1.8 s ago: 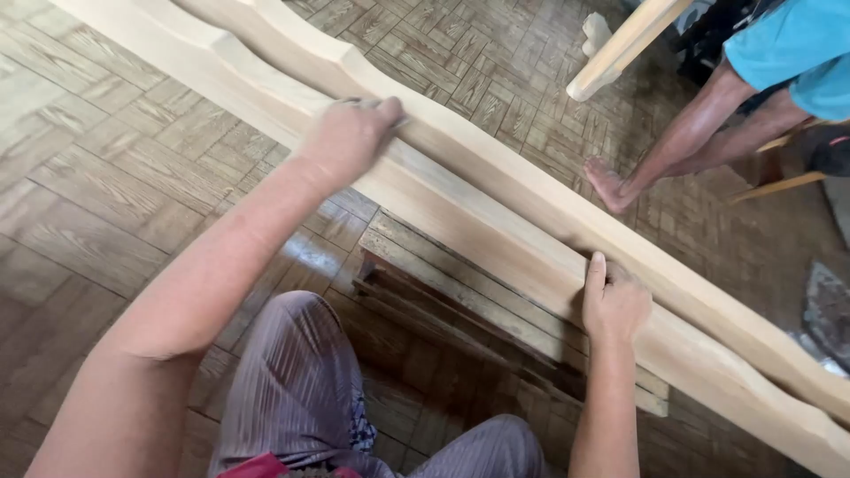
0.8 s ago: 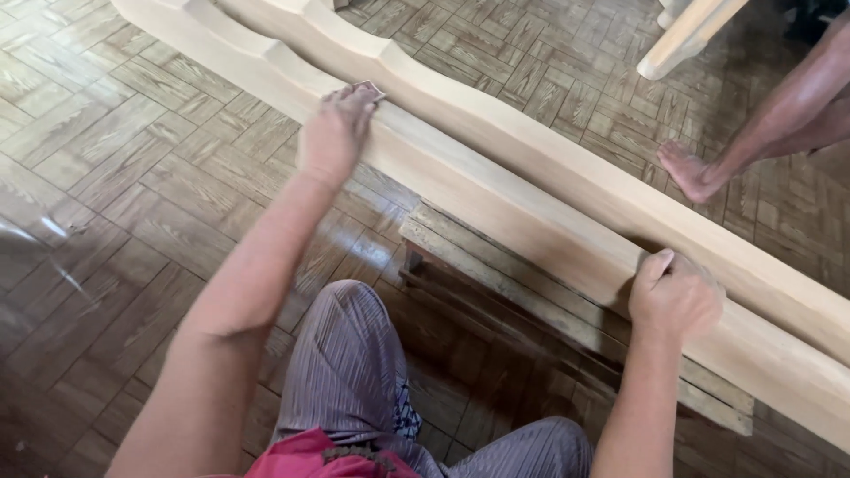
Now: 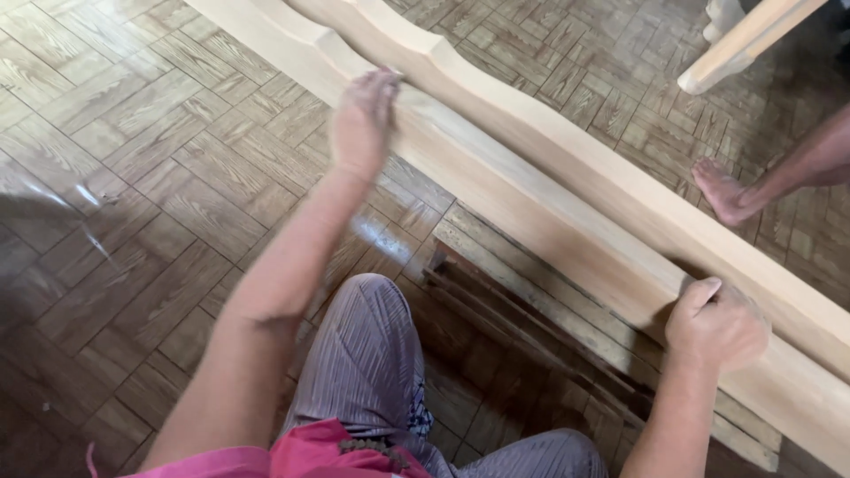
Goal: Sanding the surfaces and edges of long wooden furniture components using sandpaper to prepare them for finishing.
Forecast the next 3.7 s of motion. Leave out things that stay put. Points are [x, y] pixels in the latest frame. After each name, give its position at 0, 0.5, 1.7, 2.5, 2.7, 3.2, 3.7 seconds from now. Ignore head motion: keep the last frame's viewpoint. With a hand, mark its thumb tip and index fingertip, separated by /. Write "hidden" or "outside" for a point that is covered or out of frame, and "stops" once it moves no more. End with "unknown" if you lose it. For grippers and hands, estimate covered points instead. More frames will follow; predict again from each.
small reddish sandpaper piece: [388, 80] [422, 101] [469, 98] [409, 82] [342, 44] [370, 80] [408, 96]
long scalloped wooden plank: [564, 239] [564, 235] [561, 234] [552, 237] [556, 233] [552, 225] [547, 219]
left hand: [392, 87]/[401, 76] [440, 91]/[431, 85] [468, 103]/[460, 115] [392, 94]/[430, 91] [351, 67]/[356, 46] [351, 108]/[386, 81] [411, 120]/[417, 101]
right hand: [718, 286]/[709, 304] [717, 288]/[711, 302] [716, 287]/[703, 305] [714, 312]/[704, 327] [718, 304]/[704, 317] [727, 294]/[714, 307] [725, 289]/[693, 310]

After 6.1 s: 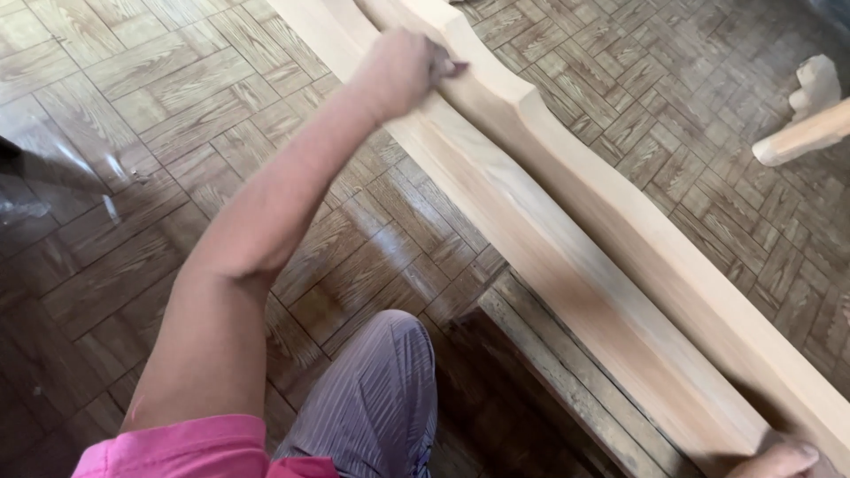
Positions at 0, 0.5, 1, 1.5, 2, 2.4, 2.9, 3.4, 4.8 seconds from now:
small reddish sandpaper piece: [452, 68] [666, 352] [469, 133] [616, 256] [702, 340] [674, 327] [519, 165] [602, 291] [433, 86]
long scalloped wooden plank: [595, 299] [605, 304] [615, 319] [619, 320] [638, 328] [637, 326] [623, 313] [618, 316] [609, 295]
left hand: [469, 66]/[424, 88] [624, 373]/[671, 369] [470, 161]/[474, 139] [597, 266]/[627, 267] [653, 342]/[700, 349] [614, 338]/[686, 352] [519, 190]/[519, 154] [564, 305]/[610, 306] [445, 116]/[438, 85]
right hand: [834, 434]/[793, 456] [816, 458]/[791, 452] [803, 441]/[784, 452] [806, 415]/[794, 424] [820, 418]/[795, 427] [828, 428]/[798, 431] [819, 410]/[786, 422] [819, 409]/[793, 415] [816, 417]/[796, 422]

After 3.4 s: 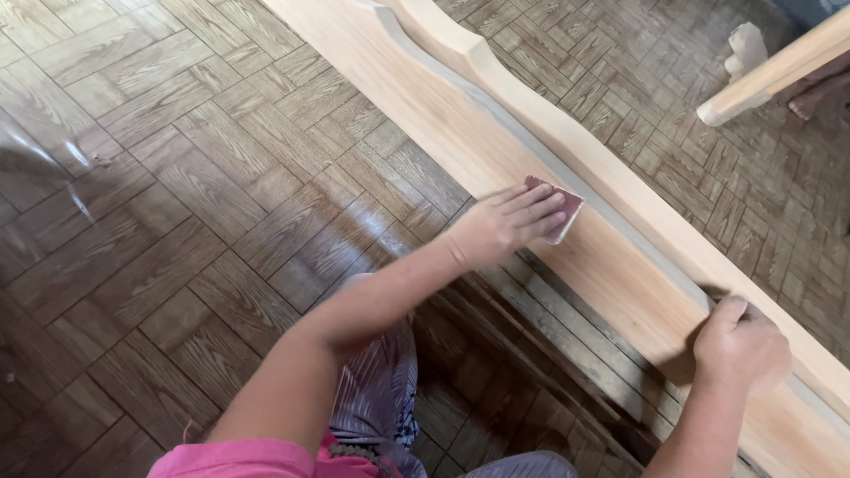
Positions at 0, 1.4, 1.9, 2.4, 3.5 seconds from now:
small reddish sandpaper piece: [555, 208] [389, 31] [413, 41] [472, 96] [427, 66]
long scalloped wooden plank: [578, 250] [569, 232] stops
left hand: [525, 228]/[562, 219] [403, 60]/[395, 31] [392, 73]/[427, 33] [478, 126]/[493, 105] [437, 88]/[453, 65]
right hand: [745, 300]/[728, 314] [744, 307]/[731, 318] [743, 303]/[733, 327] [744, 312]/[729, 333] [744, 313]/[732, 326]

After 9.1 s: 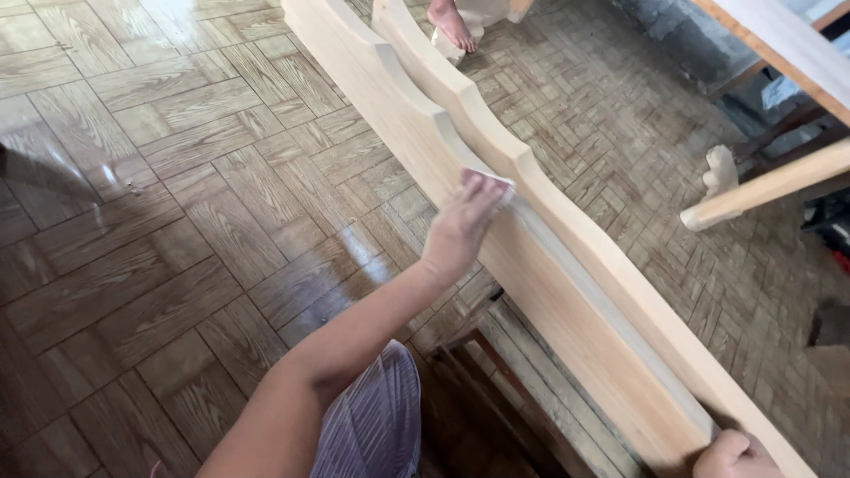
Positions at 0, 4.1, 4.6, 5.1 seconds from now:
small reddish sandpaper piece: [489, 189] [398, 74] [617, 346] [503, 202]
long scalloped wooden plank: [578, 325] hidden [598, 360] [650, 407]
left hand: [488, 219]/[500, 190] [409, 68]/[390, 93] [594, 380]/[637, 367] [509, 212]/[501, 203]

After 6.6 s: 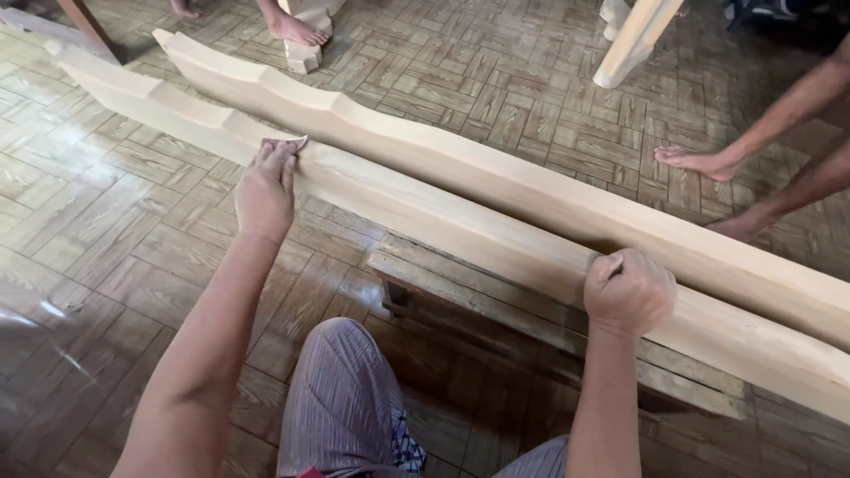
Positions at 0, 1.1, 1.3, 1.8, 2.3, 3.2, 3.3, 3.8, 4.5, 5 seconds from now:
small reddish sandpaper piece: [284, 147] [492, 217] [500, 222] [486, 225] [624, 278] [748, 302] [737, 301] [584, 242] [512, 226] [714, 287]
long scalloped wooden plank: [491, 243] [468, 244] [468, 244] [468, 244] [490, 244] [477, 235] [476, 234] [480, 235] [490, 237] [478, 234]
left hand: [293, 160]/[293, 147] [502, 244]/[512, 224] [517, 240]/[527, 237] [488, 217]/[497, 219] [408, 165]/[401, 173] [403, 167]/[393, 184] [404, 167]/[395, 184] [393, 171]/[381, 193] [394, 171]/[384, 191] [402, 173]/[397, 183]
right hand: [619, 258]/[615, 277] [613, 250]/[617, 265] [565, 257]/[584, 214] [492, 243]/[507, 242] [616, 283]/[626, 285] [747, 305]/[746, 293] [737, 295]/[744, 297] [559, 266]/[550, 254] [462, 224]/[465, 213] [706, 284]/[719, 280]

